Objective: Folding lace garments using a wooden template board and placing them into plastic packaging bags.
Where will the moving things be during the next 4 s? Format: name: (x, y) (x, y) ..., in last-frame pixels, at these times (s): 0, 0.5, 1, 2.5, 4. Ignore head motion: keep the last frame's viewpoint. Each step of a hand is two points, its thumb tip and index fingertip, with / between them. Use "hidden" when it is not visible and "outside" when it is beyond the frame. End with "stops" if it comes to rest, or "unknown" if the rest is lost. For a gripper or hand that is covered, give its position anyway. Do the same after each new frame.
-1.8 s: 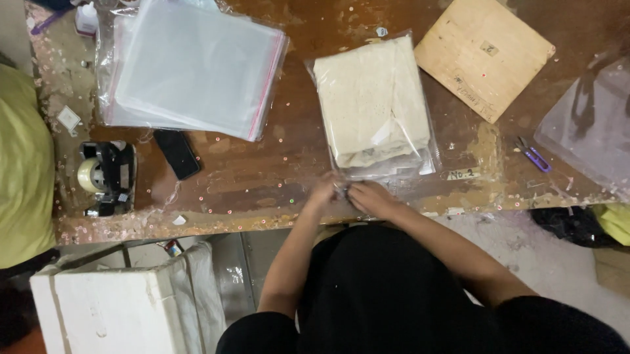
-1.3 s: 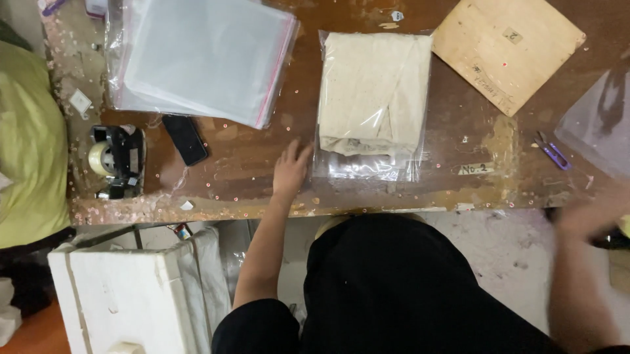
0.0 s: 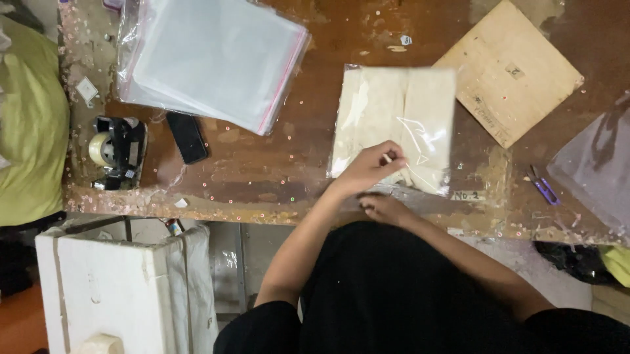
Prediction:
folded cream garment in clear plastic bag: (395, 128) (411, 18) hidden hidden hidden
left hand: (404, 161)/(402, 159) (345, 137)/(348, 139) (374, 157)/(374, 157) outside outside
right hand: (366, 210)/(363, 205) (394, 84)/(386, 68) (396, 101)/(396, 90) outside outside

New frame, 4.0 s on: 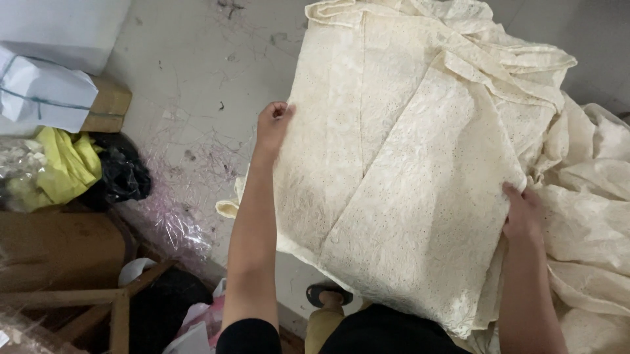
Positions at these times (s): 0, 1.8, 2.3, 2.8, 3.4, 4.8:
cream lace garment: (404, 172) outside outside outside outside outside
left hand: (289, 108)/(292, 112) outside outside outside outside outside

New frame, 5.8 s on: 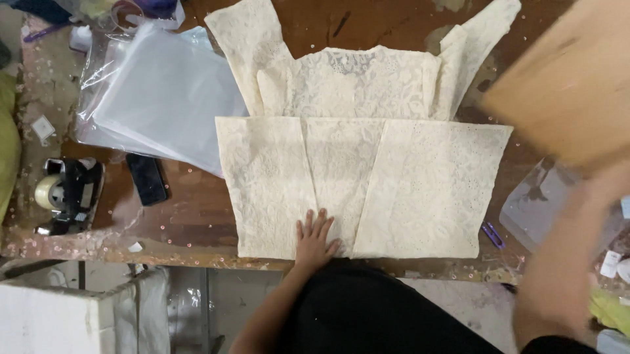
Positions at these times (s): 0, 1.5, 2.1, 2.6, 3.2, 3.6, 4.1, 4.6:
wooden template board: (576, 84) (359, 67) stops
cream lace garment: (354, 157) (350, 162) (359, 170) (363, 143) (369, 141) (388, 165) (384, 172) (401, 163)
left hand: (339, 240)/(333, 217) (235, 228)/(223, 220) (310, 230)/(318, 206) (284, 195)/(280, 196) (295, 214)/(290, 185) (341, 235)/(346, 215) (309, 257)/(316, 241) (317, 267)/(330, 248)
right hand: (619, 133)/(629, 145) (334, 155)/(340, 134) (302, 157)/(309, 144) (311, 129)/(317, 121) (309, 98)/(318, 82) (355, 203)/(360, 198) (340, 243)/(345, 238) (352, 182)/(356, 176)

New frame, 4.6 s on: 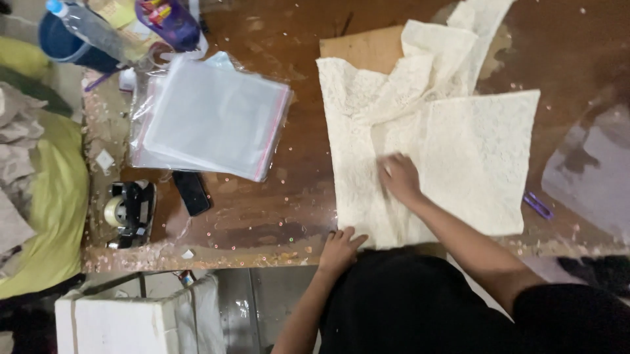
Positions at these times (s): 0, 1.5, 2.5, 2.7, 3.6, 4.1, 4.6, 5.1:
cream lace garment: (423, 143) (429, 145) (428, 152) (416, 155) (406, 139) (400, 136) (379, 140) (371, 164)
left hand: (355, 257)/(365, 236) (364, 247)/(370, 233) (398, 221)/(397, 210) (465, 209)/(475, 200) (412, 204)/(418, 195) (456, 195)/(452, 193) (389, 222)/(380, 220) (395, 246)/(382, 239)
right hand: (378, 168)/(381, 163) (507, 143)/(510, 138) (459, 192)/(464, 176) (516, 128)/(535, 124) (372, 125)/(374, 122) (457, 77)/(463, 79) (341, 187)/(335, 178) (387, 256)/(395, 228)

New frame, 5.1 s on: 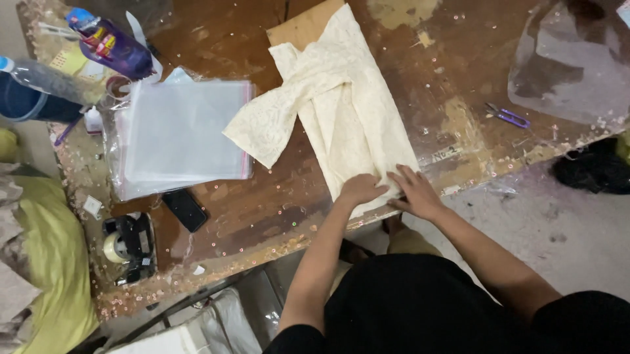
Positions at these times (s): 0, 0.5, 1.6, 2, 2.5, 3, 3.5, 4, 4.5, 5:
cream lace garment: (345, 118) (345, 122) (342, 111) (338, 117) (343, 101) (343, 112) (347, 113) (347, 113) (347, 113) (333, 76)
left hand: (390, 185)/(378, 186) (362, 197)/(359, 200) (263, 111)/(260, 114) (234, 146)/(225, 152) (355, 48)/(342, 20) (411, 81)/(419, 64) (359, 103)/(348, 87) (356, 188)/(354, 174) (315, 186)/(330, 164) (293, 63)/(294, 76)
right hand: (387, 201)/(387, 172) (386, 203)/(384, 178) (367, 183)/(360, 162) (366, 179)/(360, 159) (363, 180)/(358, 159) (366, 177)/(361, 156) (365, 181)/(360, 160) (378, 181)/(369, 165) (408, 144)/(394, 129) (370, 58)/(374, 68)

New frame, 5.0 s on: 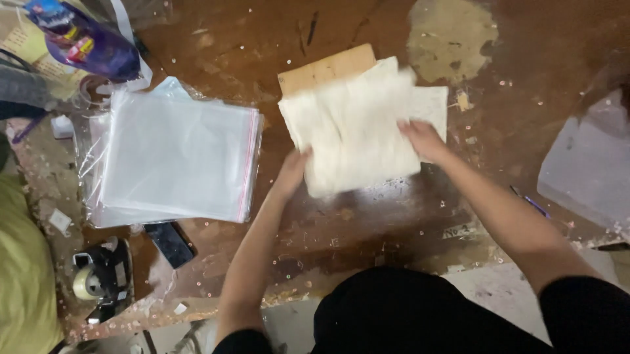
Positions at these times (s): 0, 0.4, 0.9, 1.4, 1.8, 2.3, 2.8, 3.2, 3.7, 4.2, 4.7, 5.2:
wooden template board: (327, 71) (327, 71) (392, 249) (388, 249) (387, 245) (391, 252) (394, 253) (397, 243) (404, 243) (407, 241) (405, 237) (464, 270)
cream lace garment: (354, 130) (352, 121) (370, 183) (370, 192) (374, 186) (377, 193) (376, 192) (373, 185) (374, 184) (375, 180) (383, 180) (383, 180)
left hand: (321, 148)/(316, 147) (306, 117)/(291, 121) (309, 219)/(315, 219) (338, 241)/(325, 231) (340, 240)/(328, 235) (347, 242)/(341, 230) (348, 240)/(341, 226) (348, 234)/(342, 224) (331, 193)/(327, 189) (317, 177)/(318, 174) (368, 204)/(369, 186) (413, 216)/(415, 195)
right hand: (402, 128)/(402, 136) (379, 109)/(392, 108) (419, 173)/(417, 153) (427, 193)/(429, 185) (443, 198)/(445, 190) (434, 188)/(434, 181) (419, 207)/(412, 197) (418, 196)/(418, 182) (400, 153)/(399, 152) (399, 136)/(398, 136) (417, 241)/(412, 241) (510, 290)/(498, 286)

